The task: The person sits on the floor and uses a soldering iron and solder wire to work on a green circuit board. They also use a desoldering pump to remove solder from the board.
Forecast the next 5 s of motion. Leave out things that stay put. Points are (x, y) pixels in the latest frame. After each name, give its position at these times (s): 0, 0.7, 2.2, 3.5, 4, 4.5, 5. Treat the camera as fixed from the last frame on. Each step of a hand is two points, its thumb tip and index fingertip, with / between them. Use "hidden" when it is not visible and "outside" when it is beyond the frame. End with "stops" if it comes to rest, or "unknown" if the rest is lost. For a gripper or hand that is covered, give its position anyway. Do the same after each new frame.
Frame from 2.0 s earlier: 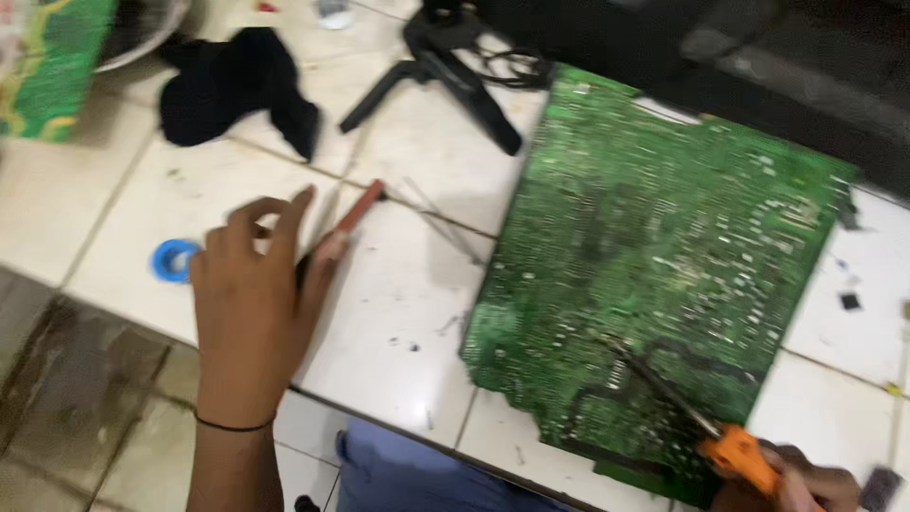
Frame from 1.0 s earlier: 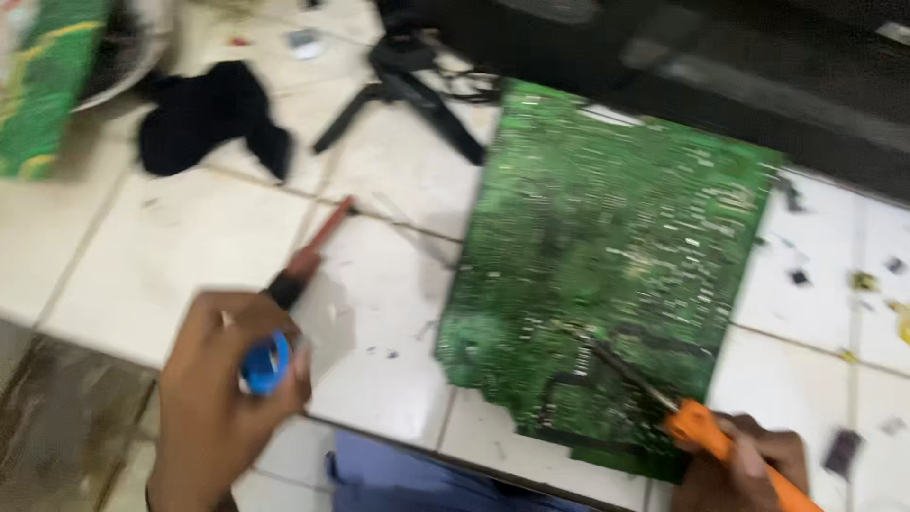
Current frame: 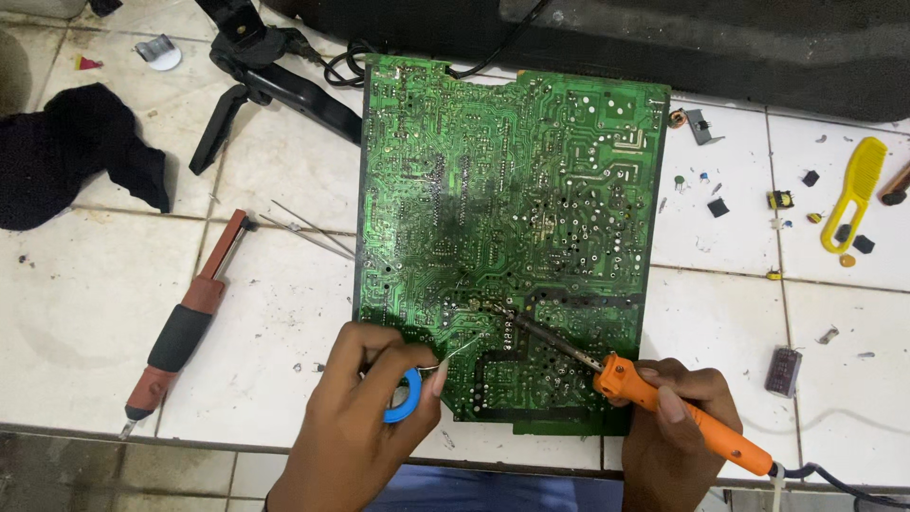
orange soldering iron: (620, 378) (637, 352) (638, 321) (635, 326) (633, 327) (633, 328) (639, 323)
blue solder wire spool: (397, 394) (398, 374) (418, 354) (448, 333) (454, 329) (360, 328) (266, 348)
left hand: (438, 381)/(433, 365) (434, 373)/(435, 351) (456, 351)/(454, 329) (479, 328)/(475, 318) (484, 325)/(479, 313) (405, 311)/(391, 292) (291, 337)/(285, 319)
right hand: (665, 400)/(668, 395) (688, 359)/(687, 362) (679, 315)/(681, 322) (679, 323)/(679, 320) (678, 326)/(678, 323) (678, 330)/(678, 324) (682, 322)/(680, 319)

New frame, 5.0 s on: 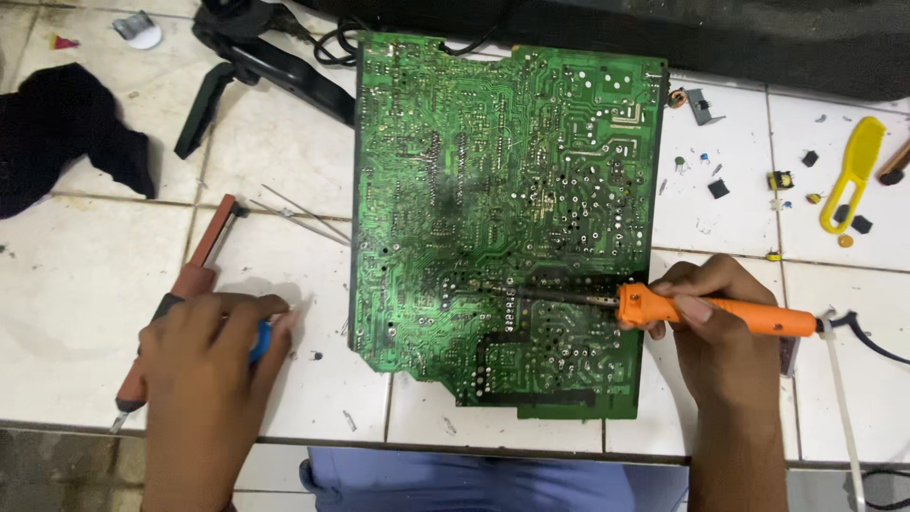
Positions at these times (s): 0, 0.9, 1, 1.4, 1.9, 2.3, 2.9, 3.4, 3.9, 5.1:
orange soldering iron: (638, 306) (609, 363) (607, 367) stops
red and black desoldering pump: (173, 304) (146, 340) (142, 347) (151, 345) (60, 417) (29, 459) outside outside outside outside
left hand: (284, 328)/(278, 309) (184, 322)/(148, 290) (185, 326)/(147, 293) (187, 319)/(152, 292) (105, 375)/(62, 331) (83, 414)/(34, 366) (61, 413)/outside (66, 417)/outside (68, 418)/outside outside
right hand: (682, 303)/(680, 300) (658, 388)/(649, 395) (650, 385)/(642, 393) (644, 384)/(636, 397) (643, 386)/(630, 388) (639, 390)/(623, 383) (640, 397)/(626, 387) (637, 391)/(624, 379) (639, 393)/(624, 380) (640, 390)/(627, 386)

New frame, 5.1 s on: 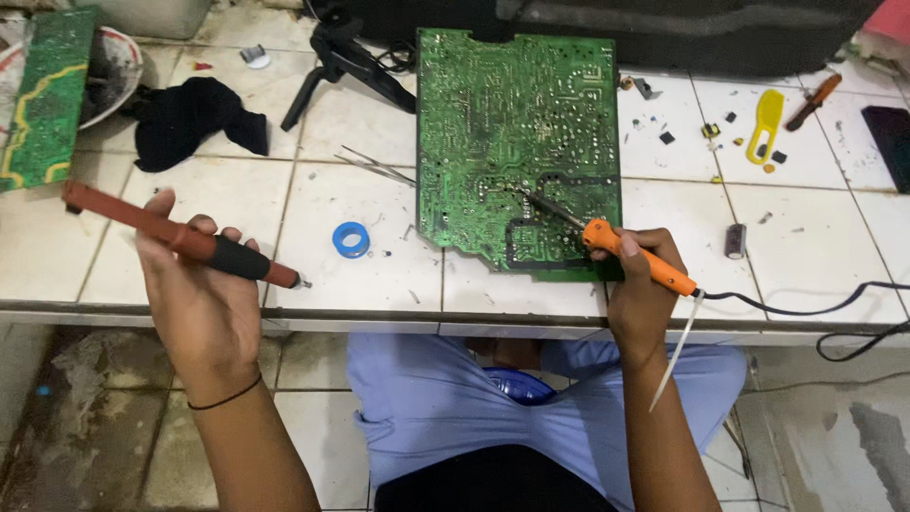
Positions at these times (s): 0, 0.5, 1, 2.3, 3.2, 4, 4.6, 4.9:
red and black desoldering pump: (199, 246) (207, 223) (232, 183) (237, 176) (213, 162) (365, 124) (442, 132) (444, 133)
left hand: (139, 238)/(164, 196) (129, 234)/(200, 190) (143, 151)/(271, 199) (213, 146)/(268, 213) (177, 138)/(229, 162) (359, 108)/(359, 103) (440, 122)/(439, 103) (434, 125)/(445, 106)

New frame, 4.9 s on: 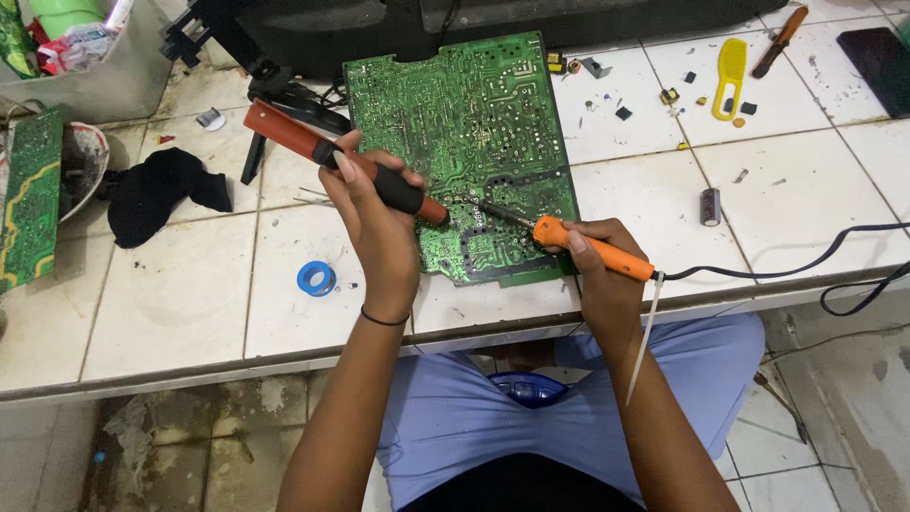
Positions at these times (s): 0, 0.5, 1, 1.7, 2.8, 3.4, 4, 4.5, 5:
red and black desoldering pump: (358, 169) (362, 167) (377, 187) (311, 197) (321, 208) (297, 210) (86, 374) (80, 397) (210, 355)
left hand: (341, 166)/(357, 142) (360, 165)/(353, 136) (376, 181)/(376, 161) (252, 160)/(294, 180) (263, 168)/(289, 176) (232, 175)/(285, 194) (103, 358)/(90, 365) (84, 352)/(79, 398) (231, 324)/(189, 358)

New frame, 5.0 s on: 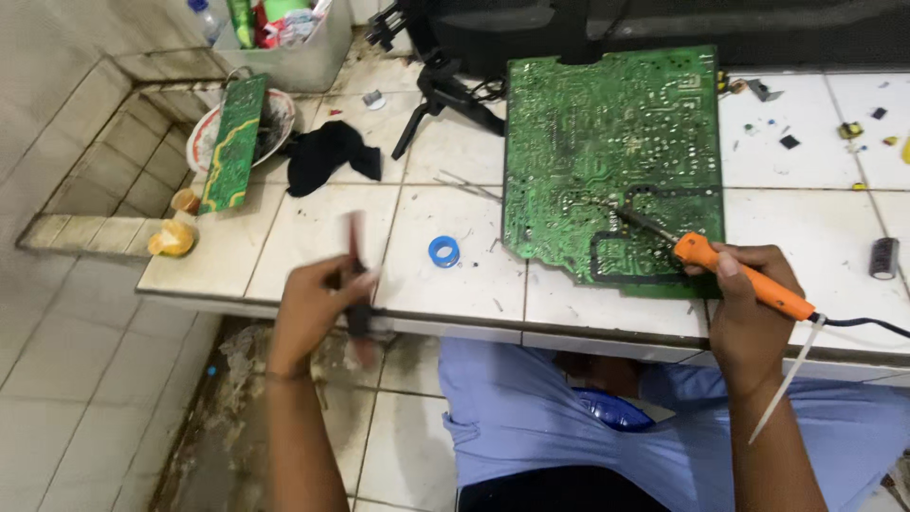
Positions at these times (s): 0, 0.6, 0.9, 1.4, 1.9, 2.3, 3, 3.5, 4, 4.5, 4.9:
red and black desoldering pump: (357, 296) (395, 291) (413, 314) (395, 287) (420, 270) (410, 234) (434, 224) (513, 183) (526, 175) (515, 178) (515, 196)
left hand: (377, 274)/(341, 294) (395, 239)/(410, 270) (426, 269)/(433, 296) (404, 253)/(404, 258) (420, 242)/(420, 250) (397, 187)/(420, 213) (409, 173)/(438, 194) (481, 128)/(533, 180) (499, 123)/(539, 159) (493, 132)/(520, 154) (486, 141)/(507, 157)

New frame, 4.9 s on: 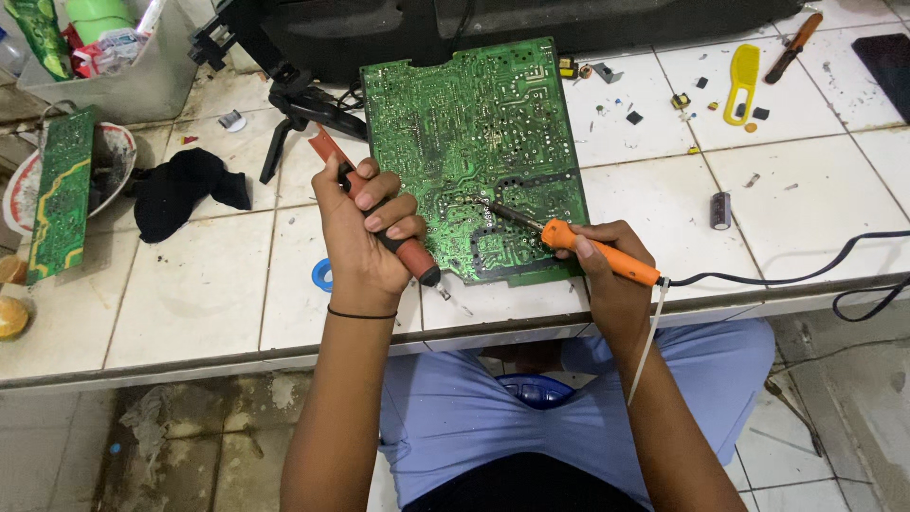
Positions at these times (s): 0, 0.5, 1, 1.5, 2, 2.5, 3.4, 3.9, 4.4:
red and black desoldering pump: (378, 210) (343, 160) (389, 169) (396, 185) (391, 183) (307, 176) (263, 207) (260, 212) (248, 200)
left hand: (335, 157)/(359, 172) (343, 140)/(317, 136) (395, 163)/(386, 146) (407, 181)/(402, 166) (398, 178)/(403, 166) (286, 154)/(289, 142) (184, 166)/(242, 208) (207, 178)/(229, 186) (175, 181)/(234, 161)

